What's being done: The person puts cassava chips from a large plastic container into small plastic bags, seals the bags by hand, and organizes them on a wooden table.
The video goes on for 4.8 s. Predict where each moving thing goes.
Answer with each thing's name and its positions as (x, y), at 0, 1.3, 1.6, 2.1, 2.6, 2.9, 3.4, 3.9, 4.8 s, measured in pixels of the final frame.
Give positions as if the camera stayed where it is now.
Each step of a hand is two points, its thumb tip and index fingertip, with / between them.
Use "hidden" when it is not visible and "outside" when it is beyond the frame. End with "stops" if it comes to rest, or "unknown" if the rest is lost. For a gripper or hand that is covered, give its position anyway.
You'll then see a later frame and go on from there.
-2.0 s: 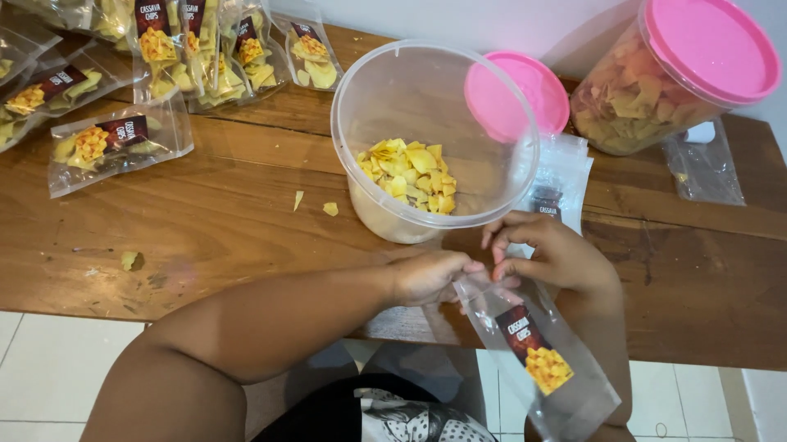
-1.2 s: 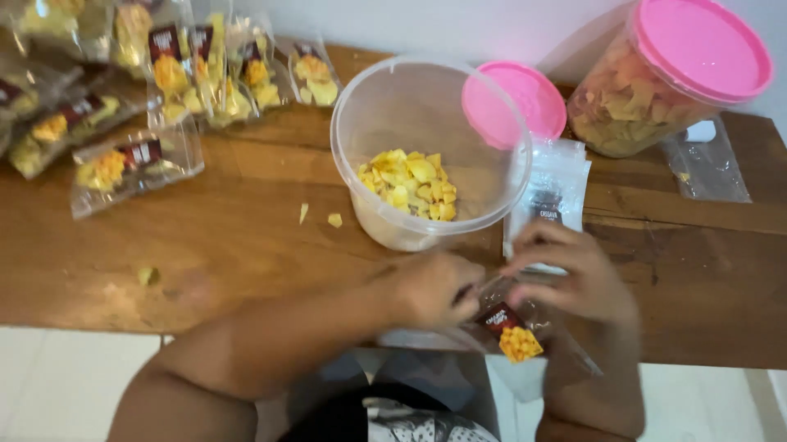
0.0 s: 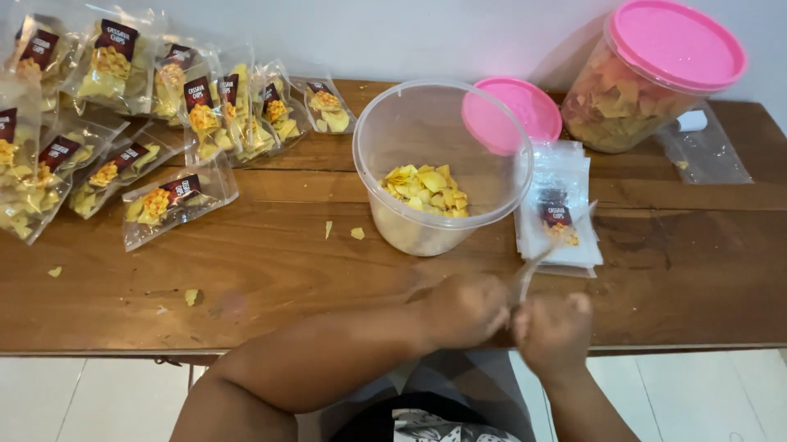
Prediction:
clear cassava chips bag with dark red label: (547, 255) (386, 301) (350, 276) (325, 291) (355, 301) (322, 231) (357, 251) (363, 247) (344, 247)
left hand: (504, 307)/(496, 308) (424, 327)/(427, 263) (379, 305)/(393, 244) (275, 278)/(289, 240) (399, 320)/(386, 255) (330, 243)/(361, 176) (320, 283)/(407, 232) (332, 278)/(416, 224) (320, 252)/(394, 214)
right hand: (529, 310)/(530, 321) (449, 384)/(429, 344) (381, 397)/(384, 305) (364, 416)/(340, 342) (377, 398)/(380, 332) (429, 158)/(430, 144) (405, 204)/(422, 176) (404, 221)/(411, 203) (418, 197)/(395, 174)

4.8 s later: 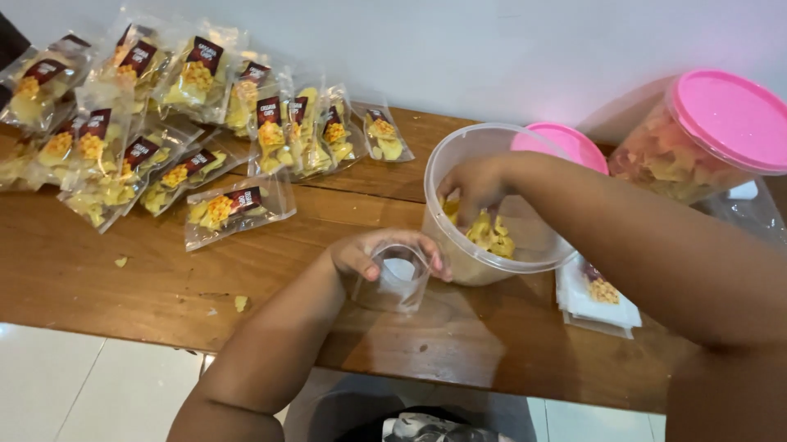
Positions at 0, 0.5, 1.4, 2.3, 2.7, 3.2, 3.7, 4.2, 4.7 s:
clear cassava chips bag with dark red label: (393, 277) (401, 281) (401, 295) (385, 300) (387, 291) (409, 283) (409, 285) (408, 304) (405, 300)
handful of yellow cassava chips: (453, 209) (485, 190) (495, 203) (411, 257) (380, 303) hidden hidden hidden hidden
handful of yellow cassava chips: hidden hidden hidden hidden hidden hidden hidden (485, 198) (497, 211)
left hand: (372, 280)/(443, 251) (391, 280)/(449, 245) (408, 287)/(458, 253) (398, 288)/(448, 267) (388, 295)/(453, 254) (399, 316)/(457, 258) (404, 312)/(462, 265) (418, 302)/(463, 272) (409, 299)/(458, 268)
right hand: (461, 233)/(439, 207) (490, 206)/(474, 182) (492, 220)/(496, 181) (436, 266)/(419, 242) (454, 245)/(452, 233) (445, 263)/(436, 249) (452, 265)/(435, 245) (485, 224)/(472, 206) (497, 225)/(479, 200)

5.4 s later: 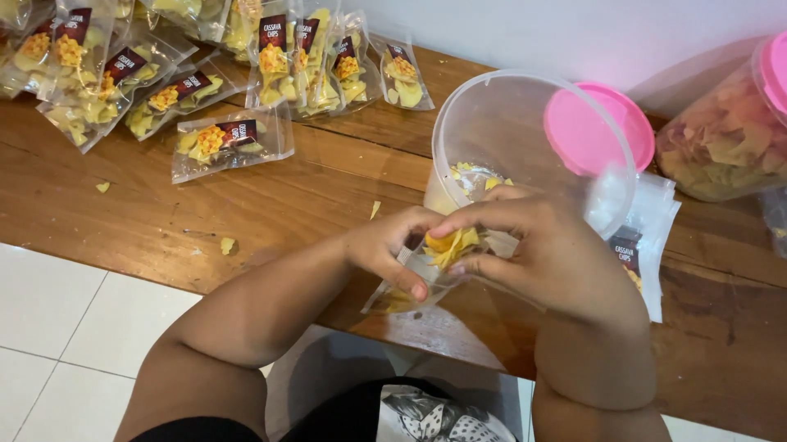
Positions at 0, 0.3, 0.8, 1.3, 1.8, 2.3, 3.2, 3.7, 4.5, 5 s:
clear cassava chips bag with dark red label: (412, 280) (413, 279) (413, 281) (420, 280) (416, 264) (413, 259) (411, 265) (413, 264) (415, 267) (407, 277)
handful of yellow cassava chips: (450, 246) (456, 251) (434, 268) (432, 276) hidden hidden hidden hidden hidden hidden
handful of yellow cassava chips: hidden hidden hidden hidden hidden hidden hidden hidden (502, 205) (532, 180)
left hand: (423, 295)/(459, 262) (428, 295)/(455, 262) (427, 300)/(462, 271) (423, 315)/(449, 277) (400, 288)/(477, 248) (407, 281)/(484, 235) (409, 290)/(486, 242) (409, 283)/(484, 240) (409, 278)/(482, 244) (412, 274)/(479, 257)
right hand: (450, 272)/(432, 233) (450, 279)/(435, 237) (459, 267)/(440, 265) (444, 289)/(436, 265) (500, 199)/(478, 196) (482, 202)/(481, 198) (476, 240)/(470, 231) (474, 255)/(464, 244) (505, 220)/(502, 214) (532, 176)/(519, 173)

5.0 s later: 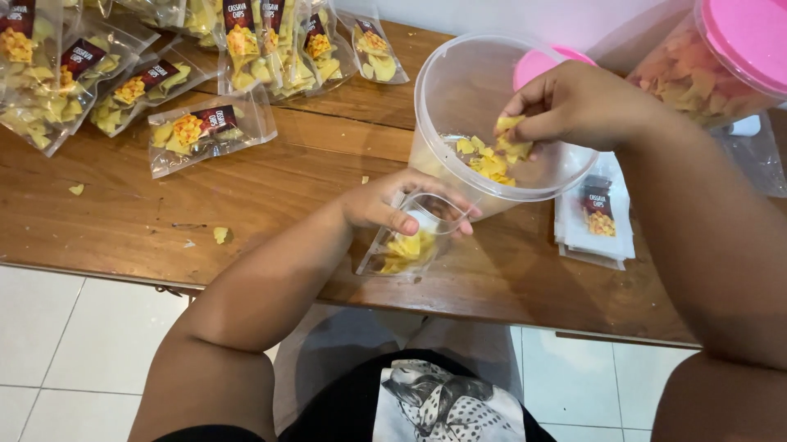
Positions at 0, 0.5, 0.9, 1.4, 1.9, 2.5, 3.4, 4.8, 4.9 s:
clear cassava chips bag with dark red label: (411, 238) (409, 248) (408, 246) (458, 173) (566, 118) (510, 147) (521, 142) (542, 171) (542, 175)
handful of yellow cassava chips: (513, 138) (445, 196) (425, 231) hidden hidden hidden hidden hidden hidden
left hand: (416, 233)/(474, 212) (415, 235)/(462, 225) (411, 238)/(418, 212) (520, 212)/(455, 113) (579, 162)/(562, 96) (546, 171)/(484, 162) (550, 133)/(540, 103) (572, 97)/(545, 110) (565, 100)/(544, 111)
right hand: (513, 133)/(500, 133) (447, 206)/(430, 203) (436, 208)/(424, 207) (429, 306)/(531, 169) (546, 153)/(586, 61) (485, 180)/(500, 170) (546, 136)/(558, 117) (552, 114)/(573, 104) (549, 118)/(569, 109)

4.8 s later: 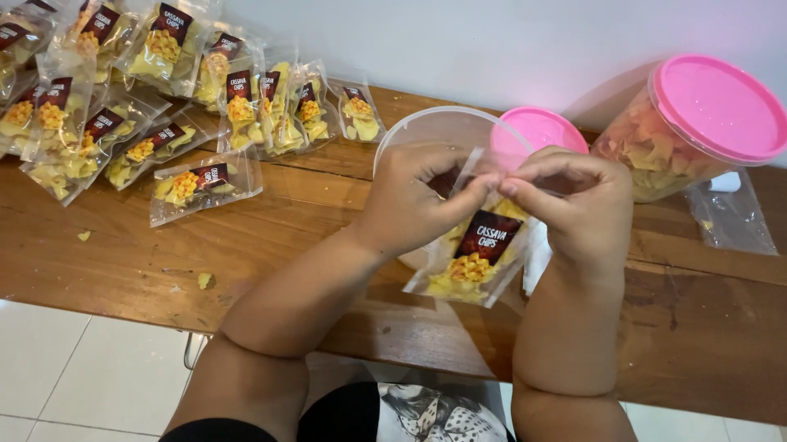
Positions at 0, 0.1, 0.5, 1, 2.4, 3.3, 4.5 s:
clear cassava chips bag with dark red label: (482, 236) (484, 239) (484, 235) (475, 231) (464, 268) (462, 246) (310, 266)
left hand: (495, 176)/(476, 185) (492, 178)/(477, 185) (482, 174)/(469, 188) (475, 165)/(473, 169) (496, 204)/(466, 221) (471, 171)/(446, 196) (266, 198)/(271, 219)
right hand: (495, 184)/(513, 176) (493, 187)/(509, 180) (496, 185)/(509, 184) (501, 186)/(506, 185) (498, 211)/(501, 215) (533, 211)/(534, 221) (336, 299)/(376, 188)

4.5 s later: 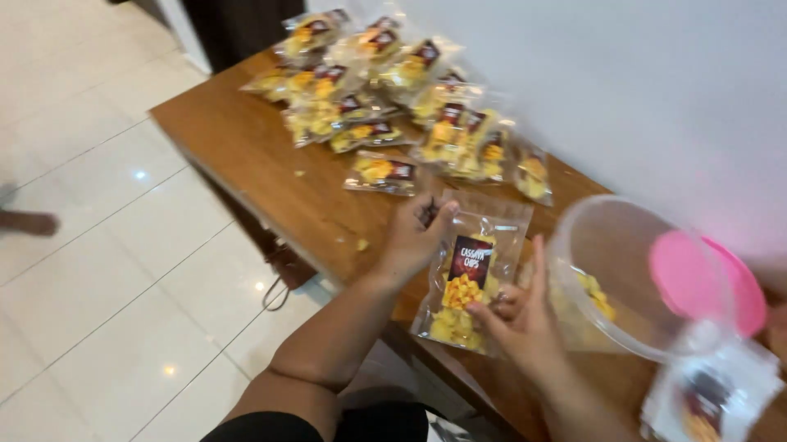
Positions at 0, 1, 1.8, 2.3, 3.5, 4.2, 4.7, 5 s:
clear cassava chips bag with dark red label: (470, 273) (377, 143) (391, 134) stops
clear cassava chips bag with dark red label: (706, 395) (706, 395) (719, 410) outside (587, 422) (562, 400) (537, 393) (542, 392)
left hand: (454, 205)/(449, 222) (361, 166)/(352, 152) (672, 406)/(629, 383) outside/(689, 433) outside/(617, 380) outside/(619, 365) outside/(599, 361) outside/(597, 373)
right hand: (468, 310)/(541, 238) (406, 169)/(419, 159) (684, 431)/(704, 429) outside outside/(576, 402) (572, 413)/(554, 394) (550, 401)/(532, 390) (537, 402)/(524, 416)

